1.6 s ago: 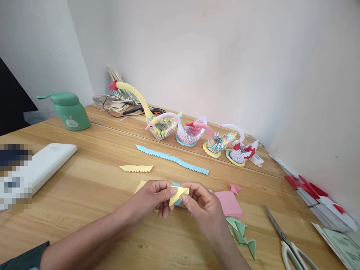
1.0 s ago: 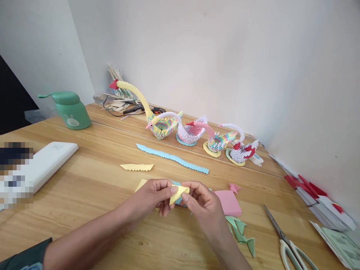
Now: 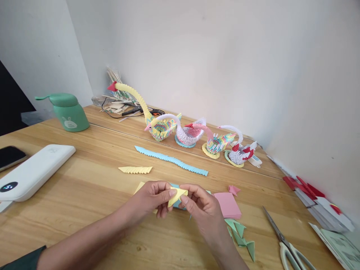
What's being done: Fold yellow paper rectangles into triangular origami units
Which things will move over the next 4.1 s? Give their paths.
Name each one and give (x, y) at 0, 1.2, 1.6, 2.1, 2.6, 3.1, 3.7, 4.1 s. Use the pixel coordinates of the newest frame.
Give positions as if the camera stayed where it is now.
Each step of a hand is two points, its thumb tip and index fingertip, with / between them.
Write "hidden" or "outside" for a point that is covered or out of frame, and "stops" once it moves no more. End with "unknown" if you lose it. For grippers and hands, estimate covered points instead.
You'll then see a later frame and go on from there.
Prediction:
folded yellow paper unit: (177, 195) (181, 195) (181, 194) (181, 194) (181, 190) (179, 204) (183, 206) (183, 204)
left hand: (181, 191)/(171, 203) (176, 195)/(176, 201) (176, 194)/(176, 202) (175, 192)/(174, 200) (174, 189)/(173, 198) (179, 199)/(179, 209) (181, 191)/(181, 202) (183, 203)/(180, 205)
right hand: (182, 195)/(179, 189) (184, 193)/(181, 189) (184, 194)/(181, 188) (192, 191)/(188, 183) (208, 230)/(199, 229) (189, 198)/(181, 199) (189, 200)/(188, 209) (189, 200)/(189, 210)

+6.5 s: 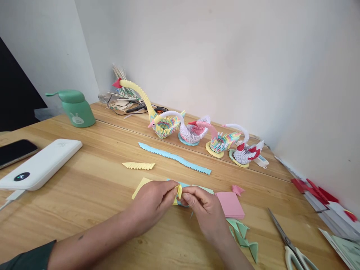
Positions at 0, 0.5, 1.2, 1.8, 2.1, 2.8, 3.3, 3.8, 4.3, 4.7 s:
left hand: (176, 189)/(176, 201) (176, 194)/(177, 196) (176, 195)/(183, 191) (177, 196)/(185, 191) (177, 194)/(182, 190) (179, 197)/(185, 192) (181, 189)/(175, 202) (183, 192)/(183, 198) (179, 184)/(178, 192) (180, 185)/(181, 189)
right hand: (184, 193)/(178, 197) (181, 195)/(178, 201) (185, 191)/(184, 204) (186, 191)/(184, 204) (186, 191)/(182, 195) (188, 194)/(185, 198) (187, 199)/(181, 181) (183, 193)/(182, 182) (186, 187)/(186, 189) (184, 190)/(184, 190)

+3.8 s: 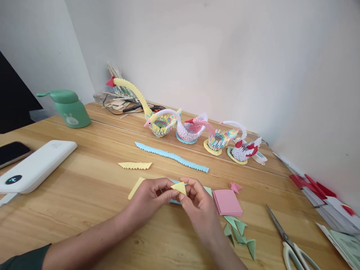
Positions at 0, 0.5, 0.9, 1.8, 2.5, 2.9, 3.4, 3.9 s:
folded yellow paper unit: (180, 187) (179, 193) (178, 193) (176, 193) (182, 191) (184, 191) (178, 196) (172, 200)
left hand: (179, 191)/(180, 197) (175, 184)/(174, 192) (176, 184)/(178, 188) (177, 192)/(171, 197) (180, 195)/(176, 204) (179, 197)/(174, 211) (177, 190)/(173, 202) (175, 189)/(178, 196)
right hand: (179, 193)/(179, 181) (183, 187)/(182, 188) (180, 189)/(180, 190) (179, 190)/(179, 193) (182, 190)/(179, 192) (188, 184)/(184, 196) (183, 191)/(175, 184) (179, 194)/(175, 174)

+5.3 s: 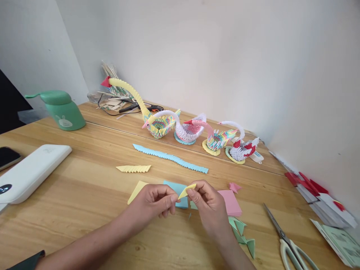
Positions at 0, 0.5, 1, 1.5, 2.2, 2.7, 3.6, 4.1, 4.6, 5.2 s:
folded yellow paper unit: (186, 191) (183, 200) (180, 193) (177, 193) (180, 199) (180, 196) (178, 203) (176, 200) stops
left hand: (179, 196)/(174, 209) (175, 203)/(173, 215) (181, 196)/(175, 201) (181, 196)/(176, 195) (177, 198)/(176, 206) (177, 195)/(179, 190) (177, 197)/(174, 201) (176, 192)/(177, 197) (175, 191)/(176, 196) (177, 194)/(177, 198)
right hand: (188, 188)/(189, 193) (186, 196)/(183, 201) (182, 193)/(183, 194) (182, 198)/(176, 189) (184, 198)/(180, 201) (188, 198)/(185, 202) (187, 205)/(178, 206) (184, 204)/(176, 205) (185, 202)/(179, 204) (185, 199)/(180, 202)

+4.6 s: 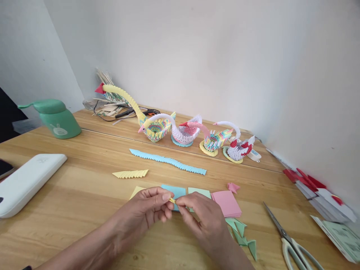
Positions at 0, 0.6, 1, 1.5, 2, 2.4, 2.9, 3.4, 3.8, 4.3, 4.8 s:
folded yellow paper unit: (173, 200) (174, 201) (172, 200) (178, 194) (170, 203) (168, 206) (165, 209) (166, 209) (168, 206) (168, 207) (176, 215)
chain of yellow origami units: (130, 174) (130, 174) (130, 174) (137, 175) (145, 189) (152, 201) (150, 206) (150, 204) (138, 194) (121, 191) (121, 191)
left hand: (171, 195)/(173, 200) (173, 198)/(174, 202) (173, 194)/(176, 201) (144, 175)/(149, 167) (152, 191)/(156, 190) (152, 205)/(161, 207) (152, 209)/(159, 210) (150, 208)/(158, 210) (154, 201)/(157, 193) (162, 203)/(162, 211) (169, 214)/(162, 225)
right hand: (182, 206)/(176, 208) (182, 203)/(177, 206) (182, 203)/(176, 206) (190, 198)/(184, 202) (183, 206)/(176, 211) (181, 208)/(175, 214) (179, 210)/(172, 217) (178, 211)/(172, 217) (182, 207)/(174, 213) (180, 208)/(174, 212) (175, 215)/(173, 225)

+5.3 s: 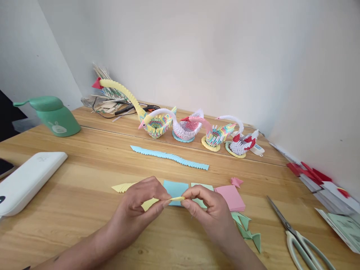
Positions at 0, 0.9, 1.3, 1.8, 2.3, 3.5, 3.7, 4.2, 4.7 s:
folded yellow paper unit: (177, 199) (177, 201) (176, 203) (175, 202) (172, 201) (169, 208) (166, 210) (164, 213) (163, 217)
chain of yellow origami units: (124, 187) (124, 187) (124, 187) (124, 187) (124, 187) (150, 203) (150, 208) (149, 211) (149, 217)
left hand: (169, 199)/(170, 208) (172, 200)/(170, 203) (173, 201)/(170, 203) (173, 196)/(179, 201) (171, 198)/(176, 196) (149, 208)/(161, 209) (150, 211)/(162, 215) (149, 216)/(164, 220) (148, 222)/(162, 225)
right hand: (184, 200)/(183, 202) (188, 202)/(184, 206) (186, 205)/(181, 210) (185, 207)/(178, 209) (181, 203)/(175, 205) (182, 208)/(175, 211) (179, 209)/(171, 215) (177, 208)/(171, 217) (178, 209)/(171, 221)

